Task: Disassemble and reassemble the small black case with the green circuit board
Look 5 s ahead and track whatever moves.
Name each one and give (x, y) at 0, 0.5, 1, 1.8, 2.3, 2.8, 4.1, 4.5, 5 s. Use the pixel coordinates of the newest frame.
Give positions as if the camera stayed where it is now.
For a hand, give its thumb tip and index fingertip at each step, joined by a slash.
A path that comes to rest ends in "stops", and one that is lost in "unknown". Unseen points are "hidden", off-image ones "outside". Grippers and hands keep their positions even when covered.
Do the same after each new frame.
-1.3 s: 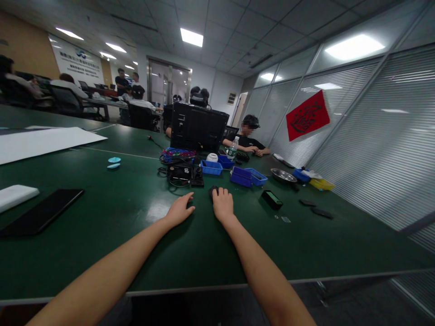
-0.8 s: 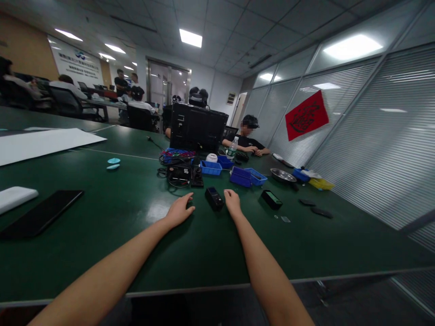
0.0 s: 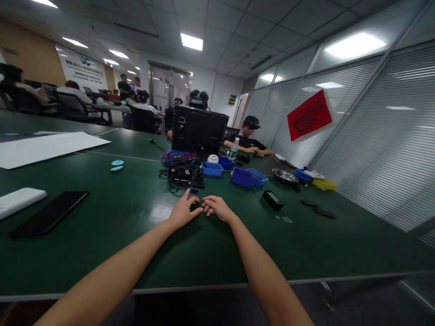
small black plastic case: (194, 199) (181, 196) (116, 186) (117, 186) (174, 196) (205, 197) (242, 183) (217, 191) (208, 208)
left hand: (200, 210)/(200, 203) (183, 206)/(185, 196) (125, 189)/(106, 180) (124, 188)/(106, 183) (177, 199)/(171, 191) (192, 195)/(195, 194) (192, 199)/(189, 191) (192, 200)/(191, 192) (194, 202)/(194, 195)
right hand: (205, 201)/(204, 200) (222, 193)/(221, 193) (222, 193)/(221, 192) (211, 202)/(207, 201) (211, 201)/(208, 201) (201, 200)/(208, 190) (238, 185)/(249, 180) (225, 190)/(220, 192) (220, 196)/(221, 201)

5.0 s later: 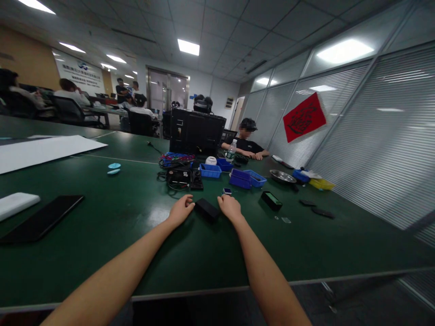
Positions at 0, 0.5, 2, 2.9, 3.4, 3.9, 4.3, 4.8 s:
small black plastic case: (207, 210) (203, 213) (207, 218) (206, 216) (205, 220) (200, 209) stops
green circuit board: (228, 193) (228, 193) (230, 198) (230, 195) (231, 195) (222, 191) (204, 198) (202, 202)
left hand: (193, 205)/(193, 197) (192, 215)/(202, 196) (196, 220)/(206, 203) (204, 224)/(206, 211) (203, 227)/(204, 205) (197, 216)/(196, 199) (197, 215)/(196, 196) (197, 216)/(197, 194)
right hand: (219, 197)/(220, 202) (206, 204)/(208, 210) (235, 194)/(237, 194) (231, 196)/(236, 194) (231, 198)/(237, 195) (225, 194)/(225, 190) (211, 205)/(208, 195) (209, 207)/(206, 198)

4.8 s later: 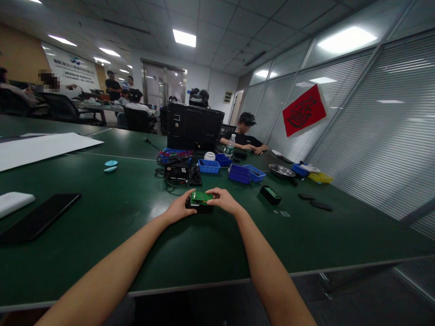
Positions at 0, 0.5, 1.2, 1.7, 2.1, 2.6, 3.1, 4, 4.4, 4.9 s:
small black plastic case: (200, 206) (201, 206) (226, 191) (226, 191) (223, 191) (219, 192) (216, 197) (210, 200) (199, 200) (194, 199)
green circuit board: (200, 197) (200, 202) (227, 189) (226, 189) (220, 193) hidden hidden hidden hidden hidden
right hand: (208, 203)/(205, 194) (207, 201)/(206, 192) (226, 192)/(232, 191) (226, 192)/(233, 189) (223, 195)/(228, 189) (221, 198)/(224, 190) (219, 189)/(222, 191) (210, 194)/(212, 191) (208, 192)/(208, 193) (221, 195)/(218, 196)

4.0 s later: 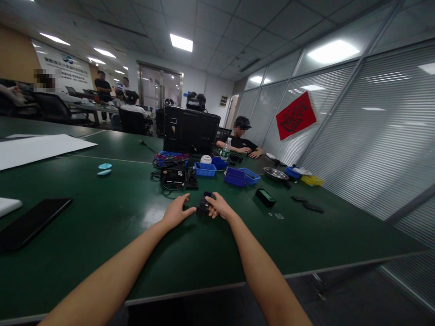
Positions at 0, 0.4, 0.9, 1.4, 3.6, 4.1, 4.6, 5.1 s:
small black plastic case: (206, 204) (196, 204) (190, 202) (174, 200) (152, 198) (185, 199) (200, 198) (217, 193)
left hand: (194, 209)/(190, 195) (198, 213)/(191, 194) (191, 212)/(185, 194) (177, 208)/(168, 194) (154, 202)/(145, 199) (190, 205)/(182, 197) (193, 212)/(199, 203) (183, 205)/(188, 201)
right hand: (206, 197)/(209, 195) (204, 195)/(204, 196) (217, 198)/(214, 199) (219, 198)/(216, 199) (221, 198)/(218, 200) (217, 200)/(213, 201) (201, 199)/(204, 190) (215, 198)/(220, 188)

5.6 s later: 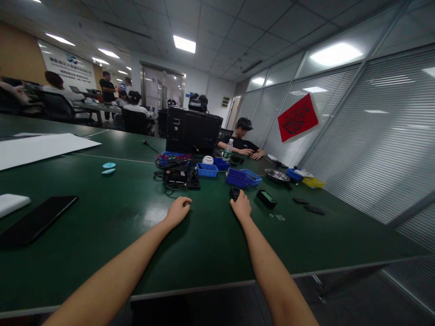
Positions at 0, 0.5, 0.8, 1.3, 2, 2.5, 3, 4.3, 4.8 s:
small black plastic case: (235, 195) (235, 193) (241, 187) (219, 196) (220, 197) (218, 202) (218, 202) (218, 202) (203, 211)
green circuit board: hidden hidden (235, 193) (235, 193) (235, 193) (236, 194) (237, 196) (220, 197) (208, 201)
left hand: (188, 206)/(192, 202) (188, 206)/(192, 203) (189, 206)/(192, 203) (189, 207)/(193, 203) (189, 206)/(192, 203) (189, 207)/(192, 203) (189, 207)/(192, 203) (192, 207)/(193, 199) (198, 215)/(198, 196)
right hand: (233, 199)/(241, 190) (233, 197)/(240, 192) (239, 191)/(247, 187) (221, 197)/(224, 194) (224, 195)/(224, 201) (235, 198)/(240, 193) (239, 193)/(240, 197) (222, 201)/(222, 194) (212, 207)/(210, 198)

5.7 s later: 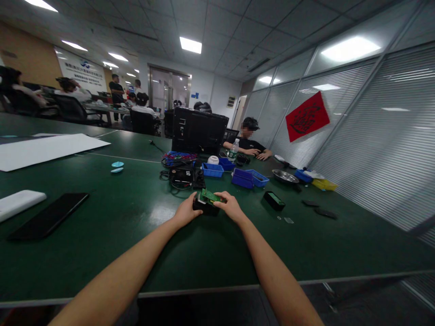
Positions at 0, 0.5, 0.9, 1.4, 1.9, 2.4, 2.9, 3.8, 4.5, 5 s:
small black plastic case: (205, 206) (207, 205) (206, 206) (214, 200) (216, 198) (214, 199) (213, 199) (198, 200) (179, 198) (138, 188)
green circuit board: (210, 197) (207, 200) (205, 204) (214, 198) (216, 196) (210, 202) hidden hidden hidden hidden
left hand: (201, 212)/(198, 192) (201, 212)/(196, 191) (201, 212)/(196, 191) (197, 207)/(194, 191) (197, 207)/(195, 192) (198, 206)/(195, 192) (197, 207)/(195, 192) (201, 210)/(194, 191) (180, 204)/(178, 192) (143, 192)/(133, 183)
right hand: (214, 203)/(213, 194) (211, 206)/(210, 197) (214, 202)/(214, 195) (216, 205)/(220, 198) (219, 201)/(223, 198) (218, 205)/(220, 199) (211, 209)/(217, 198) (212, 198)/(209, 201) (216, 196)/(214, 199) (216, 196)/(214, 198)

